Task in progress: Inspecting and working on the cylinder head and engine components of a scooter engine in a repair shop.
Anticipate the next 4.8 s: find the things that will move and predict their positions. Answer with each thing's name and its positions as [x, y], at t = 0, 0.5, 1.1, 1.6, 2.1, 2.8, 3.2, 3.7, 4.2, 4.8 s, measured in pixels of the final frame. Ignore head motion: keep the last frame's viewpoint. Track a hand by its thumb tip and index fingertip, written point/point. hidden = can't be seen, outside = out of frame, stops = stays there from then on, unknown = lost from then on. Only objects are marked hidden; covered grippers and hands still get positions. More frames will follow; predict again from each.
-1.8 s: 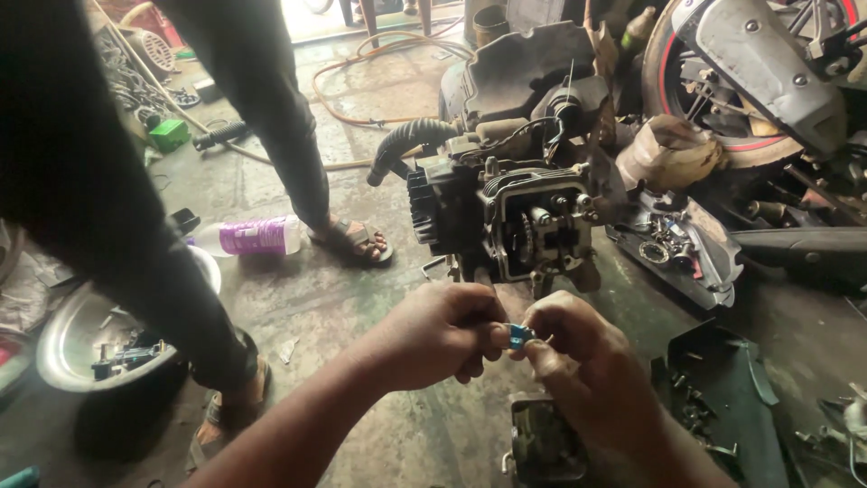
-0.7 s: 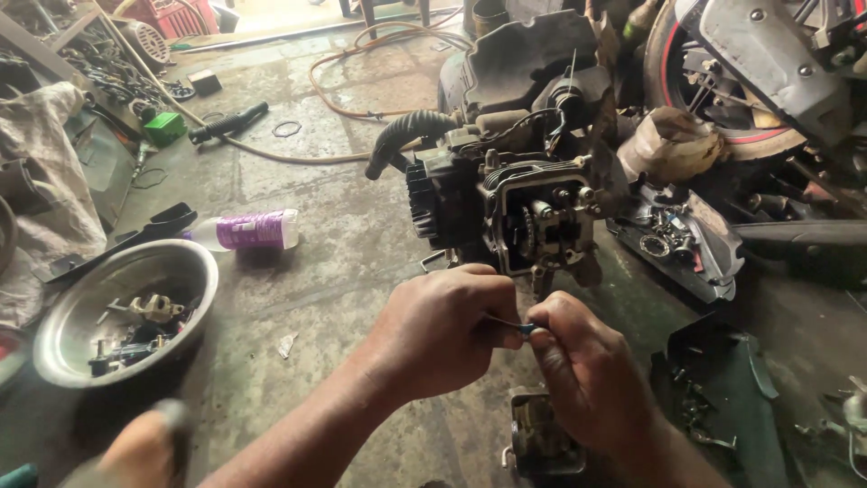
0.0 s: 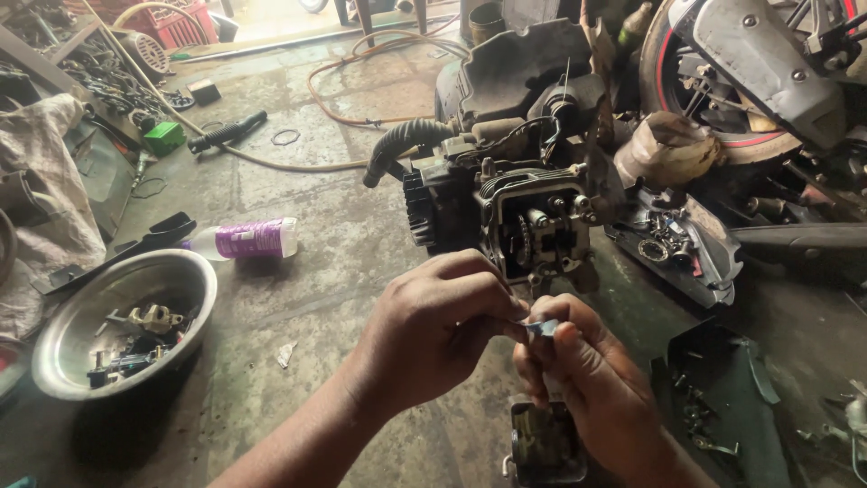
small blue and white sealant tube: [539, 328] [432, 248] [512, 286] [513, 298] [504, 299] [506, 307] [501, 298] [480, 286] stops
left hand: [517, 318]/[510, 313] [425, 260]/[430, 256] [544, 300]/[564, 291] [547, 306]/[549, 321] [535, 307]/[539, 321] [534, 320]/[550, 321] [528, 312]/[536, 312] [511, 292]/[517, 299] [516, 291]/[522, 298] [515, 298]/[518, 309]
right hand: [573, 322]/[528, 331] [600, 326]/[570, 324] [578, 323]/[580, 285] [557, 326]/[561, 283] [569, 334]/[583, 275] [572, 338]/[564, 309] [561, 329]/[570, 312] [529, 332]/[544, 296] [536, 325]/[545, 284] [525, 328]/[532, 299]

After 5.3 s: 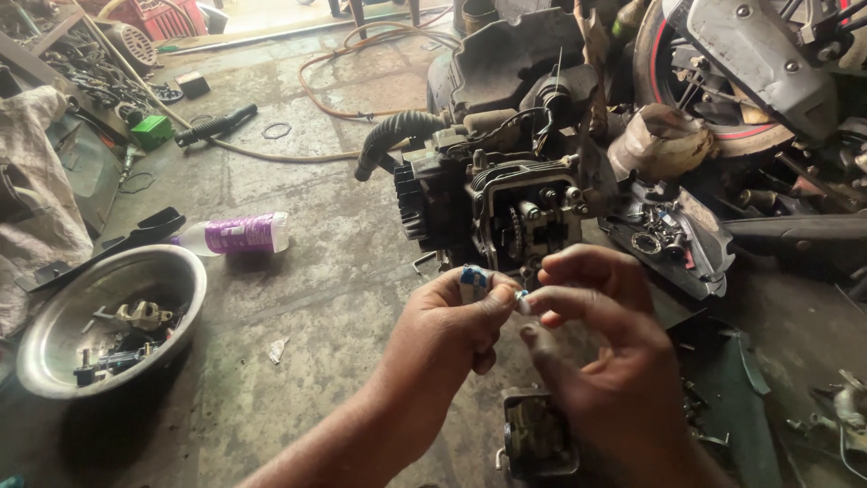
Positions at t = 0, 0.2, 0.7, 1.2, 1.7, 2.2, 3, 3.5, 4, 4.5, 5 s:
small blue and white sealant tube: [473, 282] [481, 285] [434, 325] [455, 327] [458, 316] [470, 309] [469, 308] [467, 311] [480, 314] [526, 322] [550, 302]
left hand: [511, 286]/[512, 308] [515, 296]/[519, 306] [419, 345]/[441, 340] [442, 355]/[449, 336] [435, 338]/[456, 314] [444, 328]/[468, 306] [447, 327]/[465, 306] [444, 329]/[464, 309] [465, 329]/[473, 311] [515, 323]/[510, 330] [535, 328]/[541, 324]
right hand: [527, 335]/[528, 303] [544, 346]/[547, 322] [550, 409]/[521, 394] [551, 459]/[512, 421] [562, 470]/[520, 428] [551, 481]/[525, 440] outside/[517, 469] [532, 477]/[523, 464] [533, 462]/[524, 454] [546, 342]/[550, 295] [558, 335]/[580, 278]

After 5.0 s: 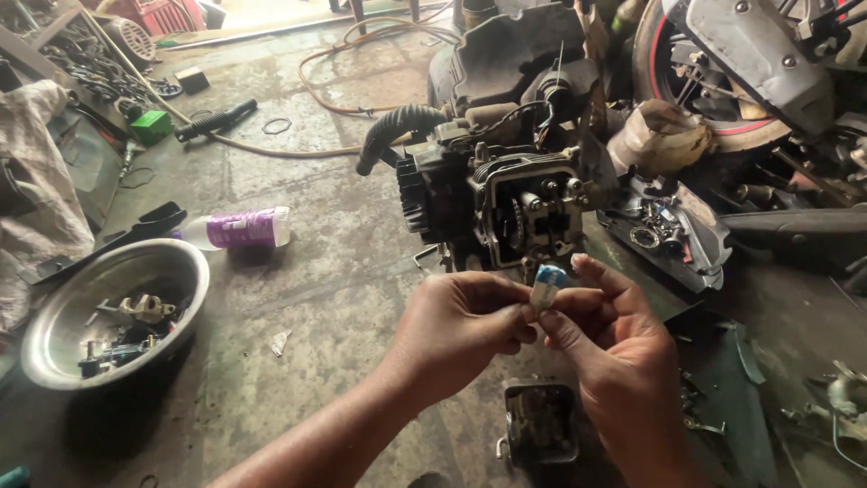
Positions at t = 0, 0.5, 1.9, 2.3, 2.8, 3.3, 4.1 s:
small blue and white sealant tube: [546, 286] [541, 289] [556, 324] [558, 303] [585, 312] [573, 297] [597, 331]
left hand: [532, 309]/[538, 306] [532, 311]/[528, 316] [548, 358]/[514, 346] [544, 332]/[525, 325] [565, 338]/[567, 317] [554, 320]/[543, 309] [583, 341]/[541, 362]
right hand: [553, 317]/[576, 264] [545, 322]/[578, 256] [563, 354]/[593, 284] [570, 337]/[624, 240] [595, 330]/[641, 259] [583, 329]/[647, 237] [615, 341]/[702, 296]

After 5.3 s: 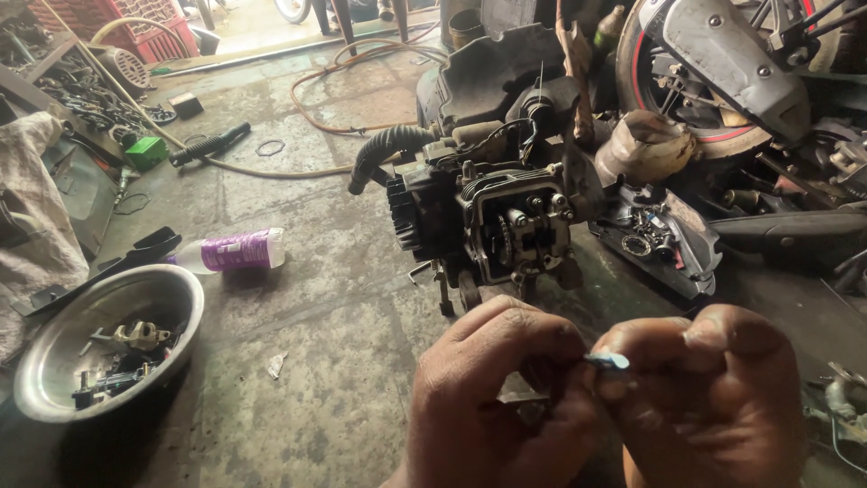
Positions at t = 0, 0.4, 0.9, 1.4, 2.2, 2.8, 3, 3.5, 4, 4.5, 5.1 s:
small blue and white sealant tube: [604, 362] [584, 342] [556, 315] [532, 310] [524, 320] [518, 327] [506, 319] [501, 336] [484, 319] [489, 325] [495, 333]
left hand: [585, 385]/[578, 354] [572, 355]/[557, 332] [542, 332]/[530, 304] [521, 326]/[514, 298] [484, 330]/[488, 317] [501, 328]/[510, 302] [497, 326]/[505, 309] [486, 330]/[488, 346] [469, 315]/[474, 333] [457, 322]/[457, 338] [481, 336]/[484, 342]
right hand: [610, 382]/[695, 322] [597, 367]/[670, 307] [569, 347]/[574, 302] [548, 366]/[538, 311] [547, 361]/[526, 312] [545, 359]/[554, 288] [542, 360]/[552, 293] [561, 352]/[568, 299] [543, 358]/[546, 317] [545, 359]/[548, 315] [531, 384]/[532, 314]

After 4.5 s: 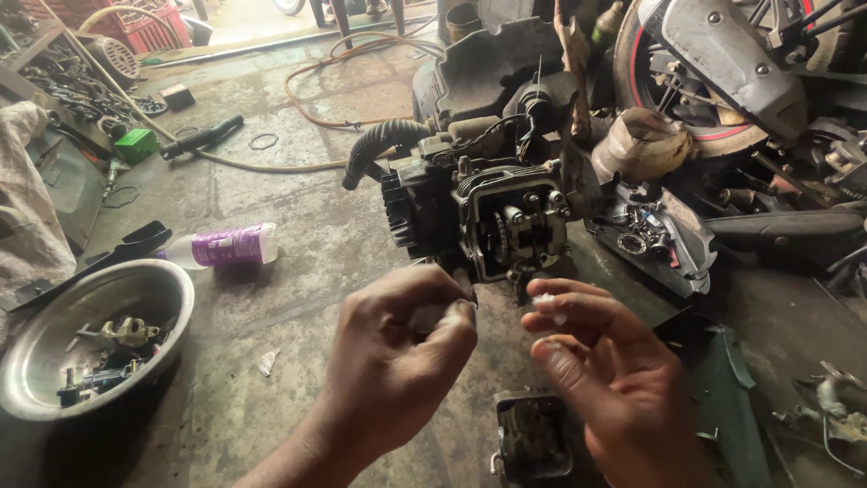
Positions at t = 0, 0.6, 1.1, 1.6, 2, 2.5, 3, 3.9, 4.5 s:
small blue and white sealant tube: [489, 320] [495, 328] [506, 322] [507, 301] [471, 327] [472, 362] [474, 394] stops
metal cylinder head cover: [531, 436] [531, 436] [531, 436] [531, 436] [531, 436] [531, 436] [524, 404] [533, 361] [632, 291]
left hand: [460, 316]/[459, 332] [484, 330]/[487, 336] [492, 336]/[483, 332] [495, 323]/[490, 309] [436, 345]/[460, 327] [447, 417]/[452, 373] [458, 443]/[463, 398] [499, 402]/[506, 336] [541, 313]/[535, 268]
right hand: [547, 354]/[550, 309] [533, 379]/[536, 308] [557, 369]/[549, 305] [533, 384]/[528, 301] [596, 357]/[569, 286] [546, 408]/[563, 368] [534, 417]/[505, 364] [609, 411]/[557, 345] [672, 270]/[692, 164]

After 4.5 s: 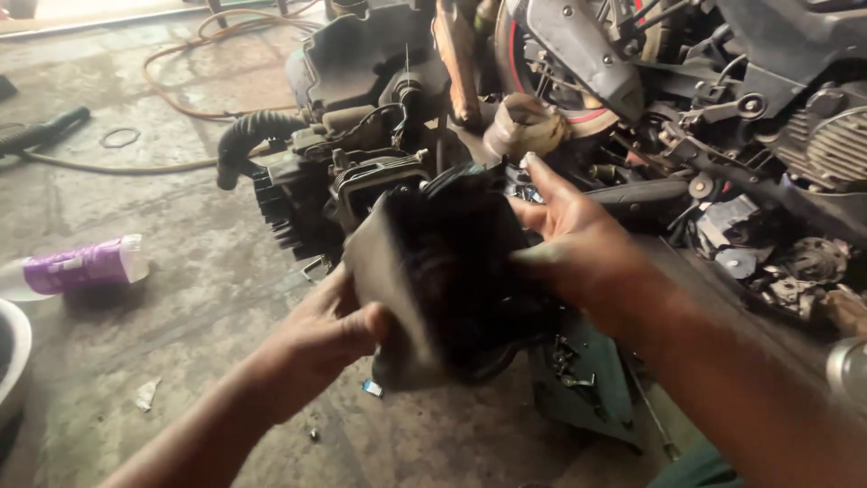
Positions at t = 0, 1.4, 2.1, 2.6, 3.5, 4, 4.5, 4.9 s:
metal cylinder head cover: [447, 282] [405, 158] [389, 299] [366, 302] [359, 294] [349, 296] [345, 294] [361, 297]
left hand: [365, 313]/[396, 263] [308, 210]/[361, 210] [333, 277]/[368, 250] [322, 283]/[369, 263] [316, 284]/[353, 281] [304, 267]/[365, 281] [301, 270]/[363, 278] [315, 290]/[353, 285]
right hand: [501, 255]/[526, 156] [474, 265]/[523, 200] [515, 317]/[493, 276] [506, 348]/[470, 279] [523, 362]/[479, 301] [481, 362]/[451, 327] [515, 372]/[480, 343] [532, 365]/[496, 316]

